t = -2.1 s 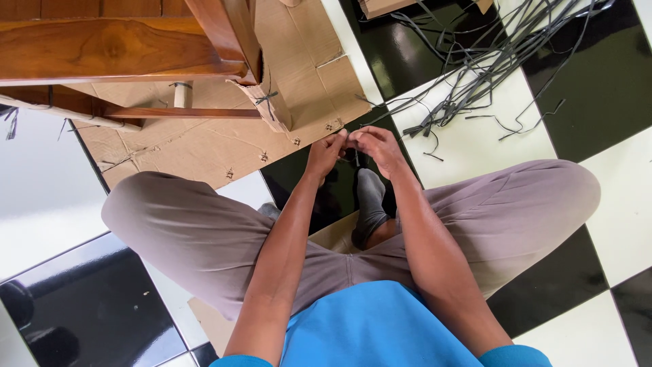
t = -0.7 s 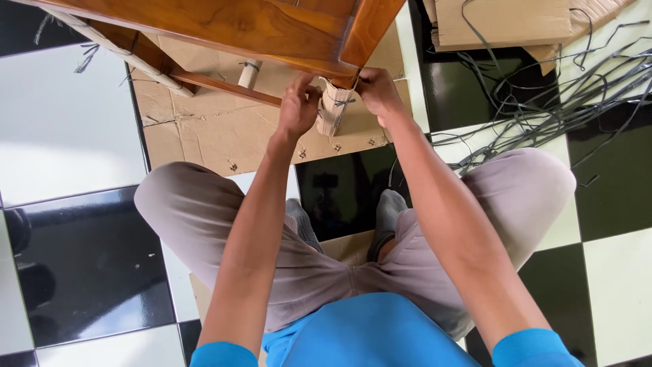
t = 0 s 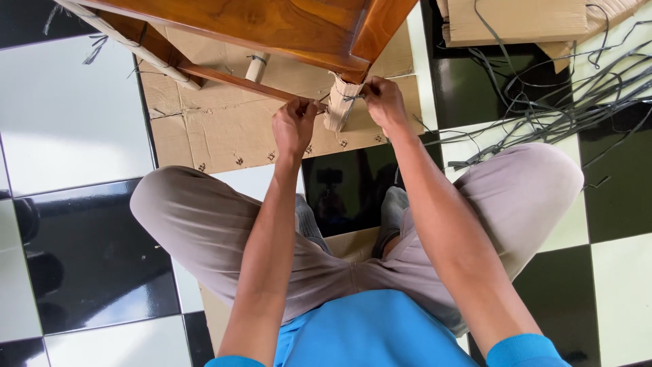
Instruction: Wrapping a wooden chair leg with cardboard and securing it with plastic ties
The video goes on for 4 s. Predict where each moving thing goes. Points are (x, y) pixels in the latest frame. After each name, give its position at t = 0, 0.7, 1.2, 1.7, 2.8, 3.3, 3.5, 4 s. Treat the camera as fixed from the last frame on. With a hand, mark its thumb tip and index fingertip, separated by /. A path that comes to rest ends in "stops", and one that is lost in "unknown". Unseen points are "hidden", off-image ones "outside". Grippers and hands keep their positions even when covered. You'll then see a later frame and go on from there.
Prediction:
dark plastic tie: (325, 98) (345, 121) (343, 132) (346, 138) (342, 133) stops
left hand: (318, 106)/(317, 109) (338, 125)/(339, 127) (339, 130)/(338, 129) (346, 137)/(343, 137) (341, 139)/(341, 132) (341, 136)/(338, 130) (341, 140)/(339, 138) (338, 131)/(337, 134)
right hand: (361, 90)/(359, 95) (354, 130)/(350, 128) (345, 148)/(344, 149) (350, 147)/(350, 143) (348, 138)/(342, 131) (346, 134)/(343, 129) (347, 133)/(343, 129) (345, 139)/(341, 135)

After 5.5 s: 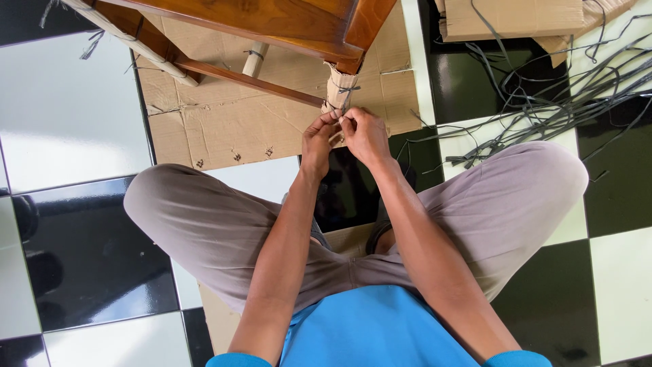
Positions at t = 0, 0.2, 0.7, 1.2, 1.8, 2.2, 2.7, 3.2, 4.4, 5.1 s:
left hand: (335, 125)/(340, 113) (342, 128)/(340, 118) (329, 117)/(328, 117) (322, 114)/(323, 113) (349, 125)/(347, 122) (349, 126)/(349, 126) (339, 130)/(335, 123) (334, 121)/(337, 124) stops
right hand: (342, 121)/(345, 123) (344, 120)/(346, 123) (354, 112)/(355, 114) (356, 104)/(360, 107) (351, 124)/(348, 134) (349, 114)/(347, 117) (338, 118)/(340, 115) stops

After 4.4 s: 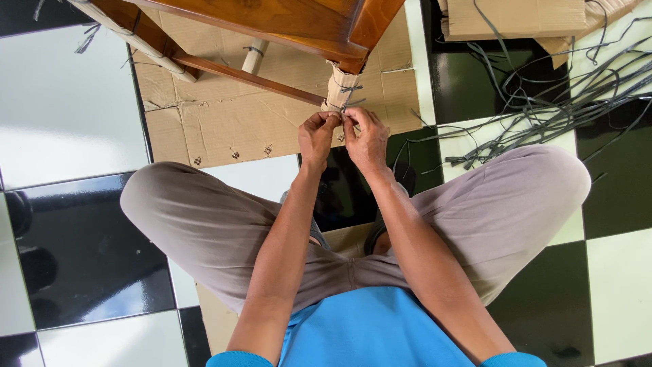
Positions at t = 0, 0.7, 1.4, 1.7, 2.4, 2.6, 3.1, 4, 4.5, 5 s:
dark plastic tie: (341, 109) (342, 108) (347, 106) (344, 105) (347, 105) (353, 109) (369, 122) (419, 126) (453, 111) (475, 98)
left hand: (337, 117)/(340, 118) (336, 118)/(338, 121) (335, 117)/(336, 116) (330, 113)/(329, 112) (323, 107)/(323, 106) (324, 107)/(325, 106) (344, 126)/(345, 126) (375, 154)/(374, 152) (382, 159)/(381, 158) (385, 151)/(384, 149)
right hand: (348, 116)/(342, 113) (344, 118)/(339, 113) (345, 118)/(340, 114) (353, 113)/(351, 109) (357, 115)/(360, 119) (356, 122)/(359, 124) (350, 136)/(353, 140) (405, 164)/(406, 162) (465, 150)/(473, 146) (439, 133)/(438, 128)

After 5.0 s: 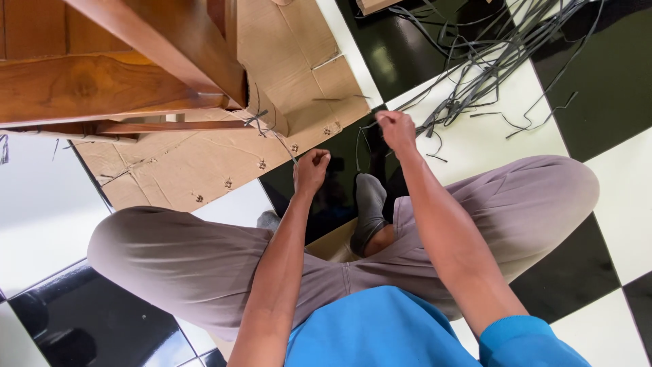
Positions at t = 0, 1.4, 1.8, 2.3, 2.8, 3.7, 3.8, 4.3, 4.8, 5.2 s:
dark plastic tie: (282, 144) (108, 241) stops
dark plastic tie: (373, 110) (300, 136) (285, 81) (244, 85) (280, 100) (272, 124) (272, 124) (265, 119) stops
left hand: (327, 156)/(327, 154) (295, 158)/(297, 156) (228, 110)/(225, 103) (214, 103)/(213, 98) (239, 133)/(242, 134) (261, 138)/(260, 135) (261, 138)/(262, 137) (265, 142)/(265, 142) (259, 148)/(253, 138) (248, 139)/(249, 144)
right hand: (377, 120)/(375, 116) (285, 138)/(288, 136) (275, 87)/(274, 84) (272, 84)/(266, 83) (270, 116)/(270, 116) (270, 149)/(259, 143) (265, 142)/(256, 138) (249, 137)/(249, 132) (248, 137)/(241, 134) (252, 139)/(244, 142)

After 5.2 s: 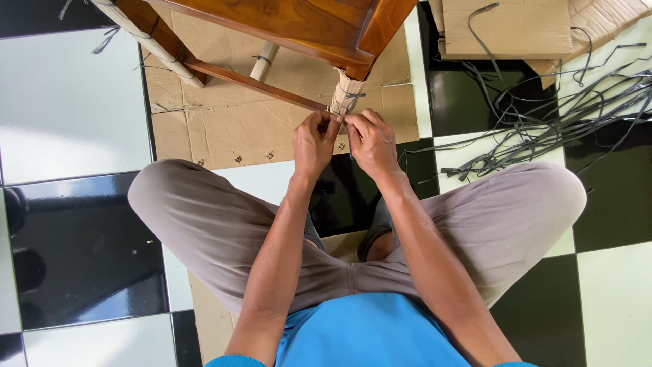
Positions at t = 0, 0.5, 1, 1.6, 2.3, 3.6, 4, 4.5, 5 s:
left hand: (341, 120)/(338, 126) (326, 107)/(337, 115) (328, 108)/(343, 116) (341, 121)/(337, 120) (332, 121)/(332, 120) (349, 134)/(353, 127) (346, 130)/(347, 129) (326, 109)/(344, 115) (345, 114)/(347, 118)
right hand: (348, 122)/(340, 122) (347, 120)/(345, 122) (349, 118)/(345, 115) (358, 119)/(355, 114) (367, 104)/(368, 105) (354, 115)/(354, 114) (357, 115)/(349, 110) stops

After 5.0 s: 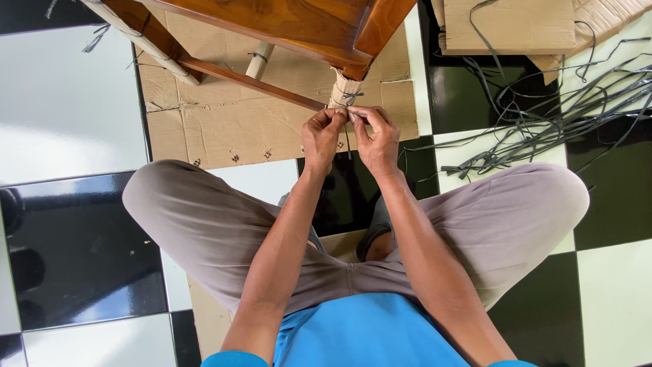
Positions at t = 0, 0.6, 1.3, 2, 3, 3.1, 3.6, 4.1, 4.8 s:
left hand: (344, 113)/(346, 117) (345, 114)/(350, 117) (343, 116)/(342, 109) (343, 113)/(345, 110) (345, 111)/(347, 112) (344, 110)/(345, 113) (341, 110)/(343, 111) (335, 108)/(340, 109) (325, 117)/(330, 123)
right hand: (352, 113)/(348, 110) (355, 112)/(350, 109) (354, 112)/(348, 111) (353, 112)/(350, 109) (362, 108)/(361, 105) (361, 110)/(360, 106) (360, 110)/(359, 106) (366, 102)/(371, 104) (355, 140)/(353, 137)

